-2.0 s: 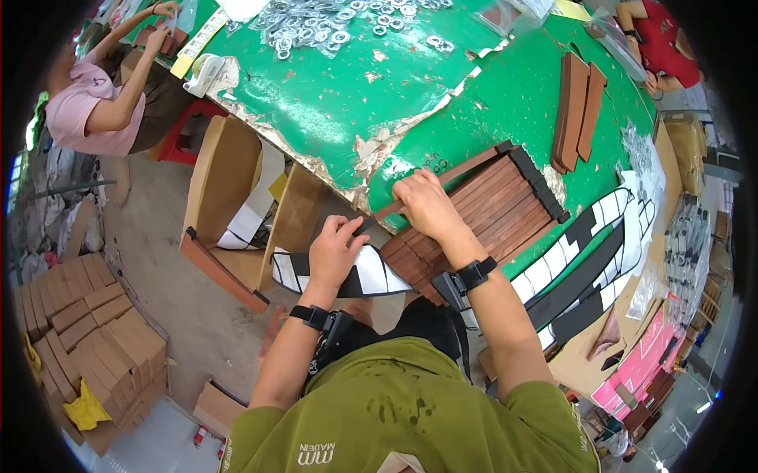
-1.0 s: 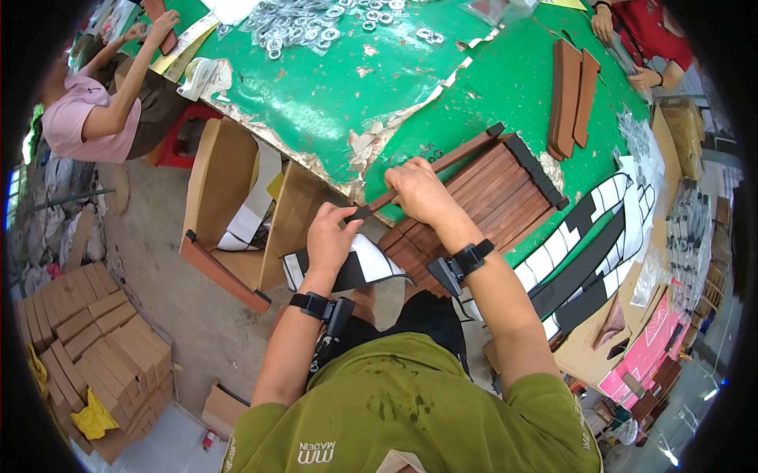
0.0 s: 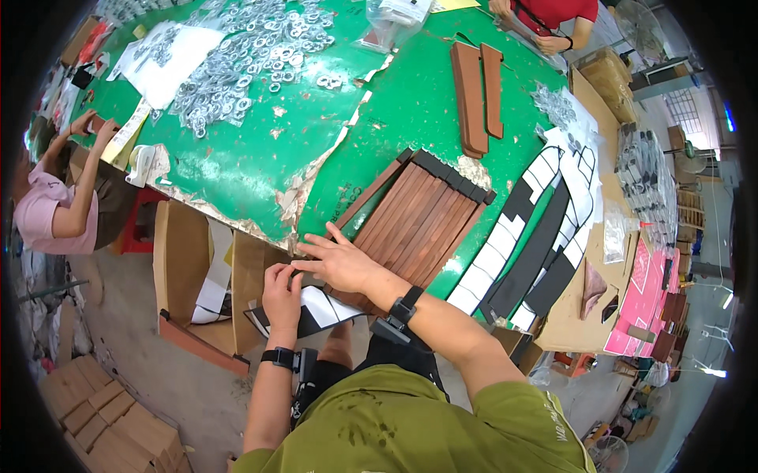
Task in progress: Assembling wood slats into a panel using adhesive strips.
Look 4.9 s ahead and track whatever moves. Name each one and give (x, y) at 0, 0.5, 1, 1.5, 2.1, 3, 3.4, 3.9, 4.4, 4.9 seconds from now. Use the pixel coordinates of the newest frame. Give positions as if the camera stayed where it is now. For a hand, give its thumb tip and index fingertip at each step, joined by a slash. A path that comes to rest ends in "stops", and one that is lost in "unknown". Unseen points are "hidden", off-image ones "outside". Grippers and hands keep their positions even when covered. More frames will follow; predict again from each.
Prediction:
brown wood slat: (359, 203) (356, 202) (355, 205) (354, 204) (330, 193) (321, 179) stops
black and white adhesive pad sheet: (309, 311) (305, 312) (303, 307) (305, 307) (273, 287) (307, 301) (309, 355) (320, 326) (329, 325) (329, 325)
left hand: (297, 275)/(290, 265) (298, 278)/(287, 264) (298, 275)/(291, 268) (297, 277)/(289, 269) (256, 242)/(252, 234) (302, 266)/(293, 257) (333, 319)/(328, 303) (331, 283)/(323, 275) stops
right hand: (316, 272)/(295, 265) (320, 268)/(296, 253) (321, 267)/(297, 252) (319, 265)/(297, 255) (350, 228)/(350, 189) (314, 332)/(310, 327) (343, 305)/(344, 300) (346, 287)/(348, 262) stops

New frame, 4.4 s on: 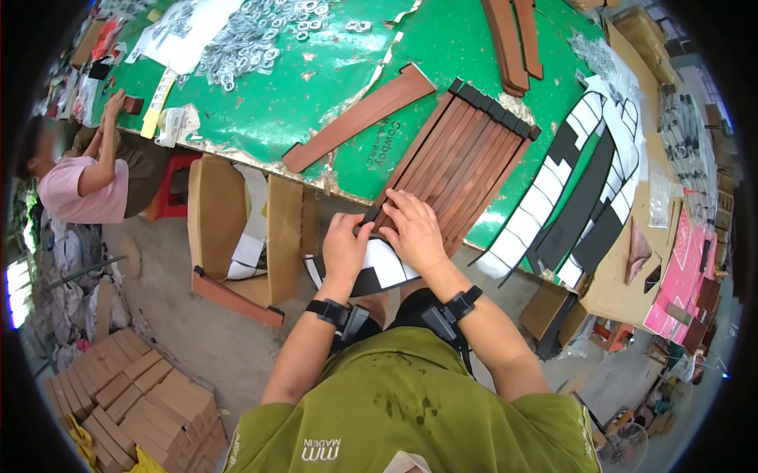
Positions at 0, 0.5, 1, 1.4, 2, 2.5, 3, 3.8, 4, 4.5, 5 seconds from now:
brown wood slat: (413, 150) (410, 146) (411, 145) (412, 147) (414, 148) (411, 144) (371, 120) stops
black and white adhesive pad sheet: (367, 270) (367, 269) (365, 265) (361, 264) (362, 268) (356, 269) (306, 215) (352, 229) (360, 238) (347, 241) (339, 292)
left hand: (370, 225)/(361, 219) (368, 221)/(360, 217) (368, 220)/(360, 216) (369, 222)/(361, 216) (366, 226)/(358, 220) (363, 225)/(355, 217) (295, 168)/(286, 165) (323, 196)/(314, 189) (318, 215)/(311, 209) (310, 216)/(306, 214) (369, 266)/(360, 237)

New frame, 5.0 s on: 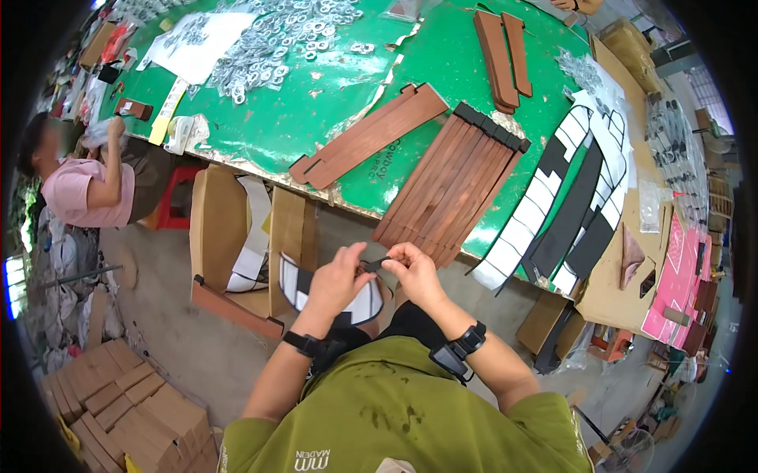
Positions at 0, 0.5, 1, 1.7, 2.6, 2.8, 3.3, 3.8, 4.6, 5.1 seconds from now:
brown wood slat: (419, 169) (419, 169) (415, 162) (413, 161) (412, 161) (412, 161) (415, 160) (393, 147) (398, 144) (384, 125)
black and white adhesive pad sheet: (340, 300) (363, 285) (369, 275) (368, 276) (369, 282) (369, 281) (369, 285) (332, 240) (321, 229) (347, 219)
left hand: (369, 275)/(361, 247) (372, 250)/(363, 244) (373, 235)/(363, 231) (371, 234)/(361, 230) (364, 242)/(356, 233) (364, 241)/(358, 234) (369, 242)/(361, 231) (323, 193)/(324, 190) (334, 195)/(318, 157) (354, 187)/(335, 144)
right hand: (382, 263)/(386, 256) (389, 241)/(393, 221) (390, 238)/(386, 216) (387, 243)/(384, 219) (389, 241)/(373, 219) (388, 240)/(372, 219) (385, 244)/(366, 224) (389, 242)/(391, 206) (383, 161)/(393, 167) (371, 145)/(373, 151)

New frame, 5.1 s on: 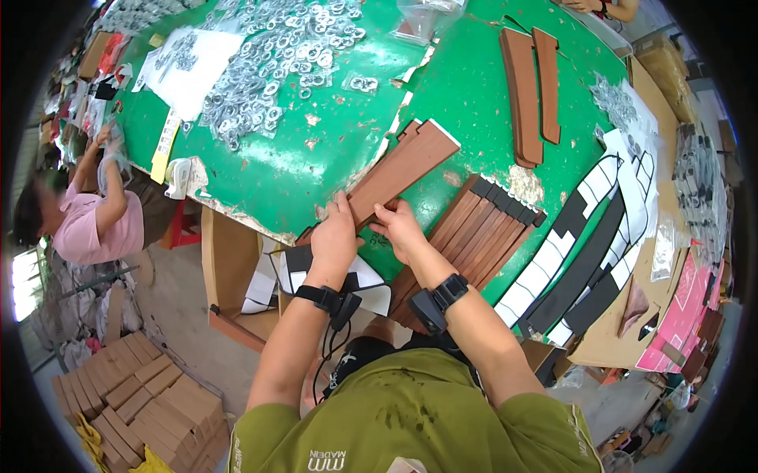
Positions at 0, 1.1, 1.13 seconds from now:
brown wood slat: (390, 179) (311, 158) (311, 161)
black and white adhesive pad sheet: (351, 277) (325, 268) (329, 273)
left hand: (359, 241)/(338, 196) (317, 226)/(288, 194) (324, 226)/(297, 193)
right hand: (375, 201)/(379, 201) (361, 250)/(362, 233) (371, 253)/(372, 236)

